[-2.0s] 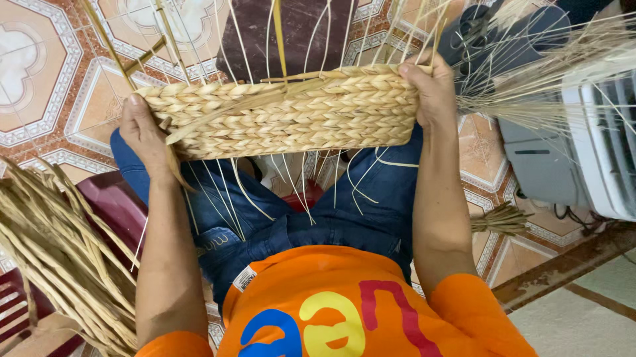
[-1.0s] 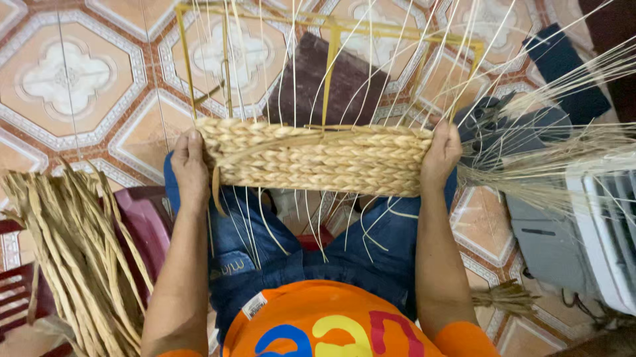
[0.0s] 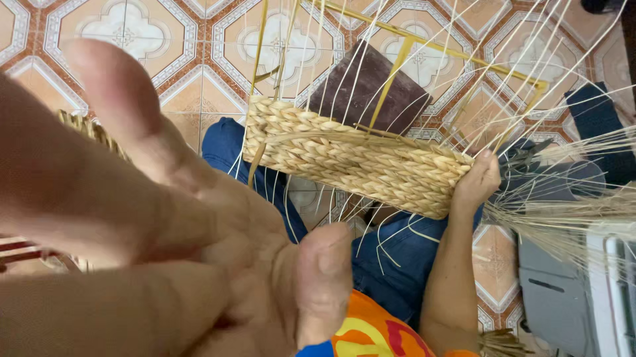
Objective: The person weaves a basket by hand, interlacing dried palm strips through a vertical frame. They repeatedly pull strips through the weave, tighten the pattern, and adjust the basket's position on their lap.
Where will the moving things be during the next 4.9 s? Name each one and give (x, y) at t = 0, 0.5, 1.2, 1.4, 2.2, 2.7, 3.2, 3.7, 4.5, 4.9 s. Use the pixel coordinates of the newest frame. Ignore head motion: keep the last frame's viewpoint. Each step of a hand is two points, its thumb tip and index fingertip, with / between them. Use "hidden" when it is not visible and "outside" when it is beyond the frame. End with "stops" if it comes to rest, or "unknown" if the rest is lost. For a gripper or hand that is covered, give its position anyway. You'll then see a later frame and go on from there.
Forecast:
partly woven basket on a yellow frame: (360, 154) (353, 149) (347, 147) (341, 149) (331, 148) (368, 139) (359, 142) (342, 147) (336, 150) (332, 162)
dark maroon stool: (368, 91) (368, 91) (368, 91) (368, 91) (368, 91) (368, 91) (361, 92) (338, 97) (331, 105) (331, 105)
left hand: (253, 224)/(172, 228) (156, 204)/(29, 181) (87, 187)/outside (116, 177)/(27, 138) (219, 107)/(232, 105) (236, 104)/(237, 95) (284, 97)/(291, 91) (265, 102)/(276, 95) (213, 126)/(228, 119) (215, 164)/(226, 157)
right hand: (490, 151)/(472, 151) (481, 147)/(466, 148) (461, 153)/(446, 155) (459, 152)/(444, 154) (458, 153)/(444, 153) (491, 172)/(474, 167) (475, 174)/(458, 171) (463, 157)/(448, 156) (463, 152)/(449, 150) (457, 146)/(442, 146)

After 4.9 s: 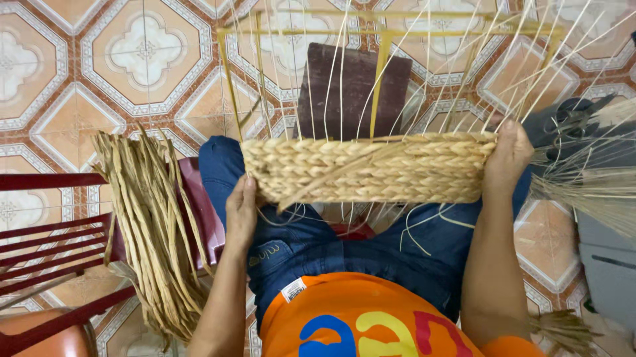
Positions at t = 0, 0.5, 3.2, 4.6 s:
partly woven basket on a yellow frame: (370, 161) (369, 156) (394, 157) (360, 155)
left hand: (251, 181)/(259, 170) (249, 191)/(246, 172) outside (274, 216)/(277, 182)
right hand: (511, 124)/(492, 125) (507, 120)/(492, 119) (515, 150)/(499, 137) (391, 194)/(390, 187)

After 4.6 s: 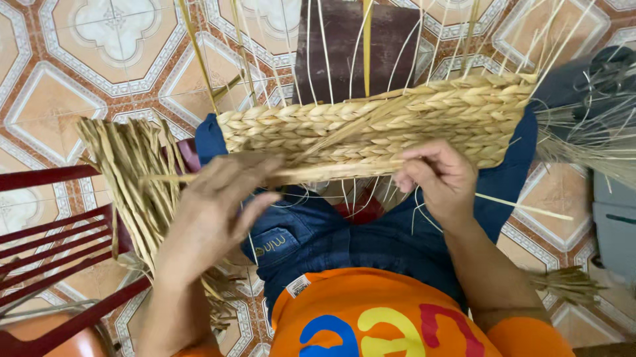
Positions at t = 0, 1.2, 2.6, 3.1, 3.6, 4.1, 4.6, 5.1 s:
partly woven basket on a yellow frame: (373, 119) (381, 131) (390, 128) (375, 131) (384, 137) (381, 131) stops
long dried palm strip: (318, 173) (285, 135) (272, 149) (219, 167) (217, 201) (217, 201) (217, 201) (191, 238)
shorter dried palm strip: (343, 132) hidden hidden (381, 98) (277, 54) (340, 10) (223, 69) (209, 107)
left hand: (284, 197)/(284, 159) (396, 99)/(398, 86) (389, 140)/(387, 98) (376, 103)/(373, 94) (387, 91)/(386, 96) (379, 30)/(409, 56) (352, 97)/(339, 78) (364, 137)/(364, 105)
right hand: (409, 161)/(408, 154) (420, 91)/(425, 94) (407, 64)/(411, 73) (398, 103)/(398, 86) (397, 84)/(398, 83) (400, 76)/(390, 64) (390, 79)/(395, 76) (395, 76)/(398, 72)

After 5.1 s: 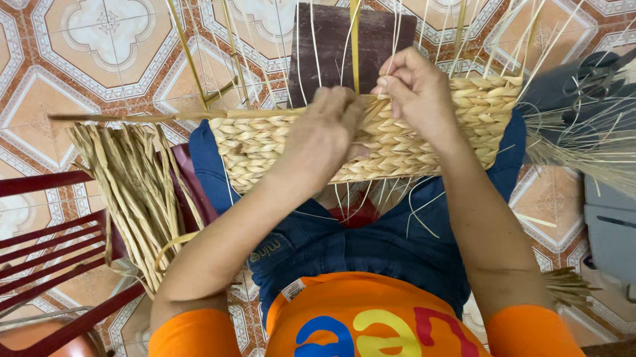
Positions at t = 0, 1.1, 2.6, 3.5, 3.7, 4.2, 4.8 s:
partly woven basket on a yellow frame: (373, 129) (378, 131) (366, 124) (366, 124) (364, 126) (357, 139) (360, 143)
long dried palm strip: (181, 240) (220, 44) (340, 46) (336, 71) (257, 77) (215, 133) (212, 133)
shorter dried palm strip: (204, 115) (307, 153) stops
left hand: (354, 139)/(353, 108) (353, 125)/(332, 109) (330, 94)/(331, 90) (307, 140)/(304, 139) (203, 116)/(207, 98) (225, 155)/(228, 137) (234, 159)/(228, 139)
right hand: (384, 79)/(387, 74) (363, 88)/(361, 87) (393, 78)/(394, 65) (497, 91)/(537, 72) (498, 93)/(541, 77) (500, 83)/(522, 69) (524, 95)/(522, 84)

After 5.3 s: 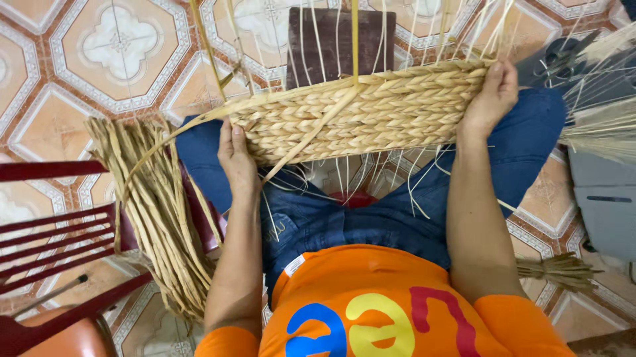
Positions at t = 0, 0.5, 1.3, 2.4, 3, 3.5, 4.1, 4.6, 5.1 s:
long dried palm strip: (221, 111) (221, 111) (221, 111) (227, 127) (224, 118) (207, 113) (188, 94) (188, 94) (189, 130)
shorter dried palm strip: (310, 134) (310, 134) (310, 134) hidden (233, 138) (218, 124) (298, 33) (271, 26) (289, 87)
left hand: (237, 126)/(233, 111) (237, 117)/(236, 103) (232, 118)/(231, 105) (342, 73)/(335, 73) (330, 101)/(338, 59) (312, 77)/(310, 76) (331, 62)/(321, 69) (331, 61)/(346, 52) (287, 100)/(269, 98)
right hand: (501, 59)/(497, 51) (499, 62)/(489, 57) (486, 58)/(481, 54) (367, 70)/(362, 36) (376, 49)/(371, 29) (338, 74)/(341, 70) (345, 64)/(348, 58) (342, 64)/(333, 59) (343, 62)/(346, 59)

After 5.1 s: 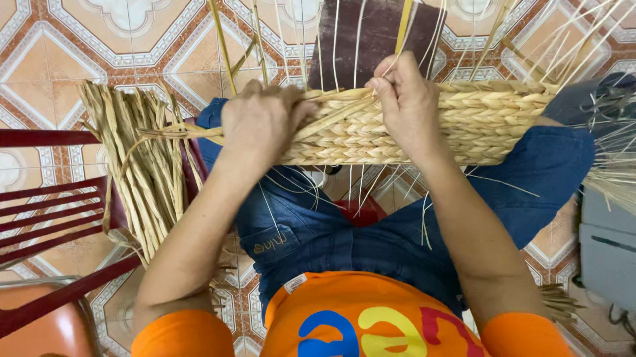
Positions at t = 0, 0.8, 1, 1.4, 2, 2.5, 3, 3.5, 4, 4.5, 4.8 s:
partly woven basket on a yellow frame: (378, 121) (372, 124) (378, 127) (383, 128) (381, 129) (385, 127) (387, 128) (384, 126) (386, 126) (389, 131) (396, 131)
long dried palm strip: (204, 132) (189, 88) (227, 45) (174, 95) (205, 131) (178, 157) (178, 157) (302, 112) (267, 143) (307, 110) (167, 52)
shorter dried palm strip: (318, 97) (179, 72) (219, 85) (205, 148) (205, 148) (220, 22) (329, 25) (199, 44) (274, 99) (212, 108) (172, 100)
left hand: (312, 107)/(293, 101) (320, 91)/(318, 76) (353, 79)/(353, 88) (310, 28)/(353, 16) (322, 128)/(322, 90) (321, 92)/(306, 82) (355, 89)/(369, 78) (282, 99)/(284, 84) (255, 109)/(234, 113) (286, 121)/(304, 85) (300, 103)/(283, 96)
right hand: (379, 77)/(383, 75) (353, 96)/(356, 86) (364, 86)/(367, 83) (362, 82)/(357, 78) (365, 75)/(368, 69) (336, 87)/(340, 84) (348, 78)/(348, 74) (343, 75)/(347, 71) (347, 72)/(351, 68) (324, 115)/(322, 90) (326, 88)/(329, 85)

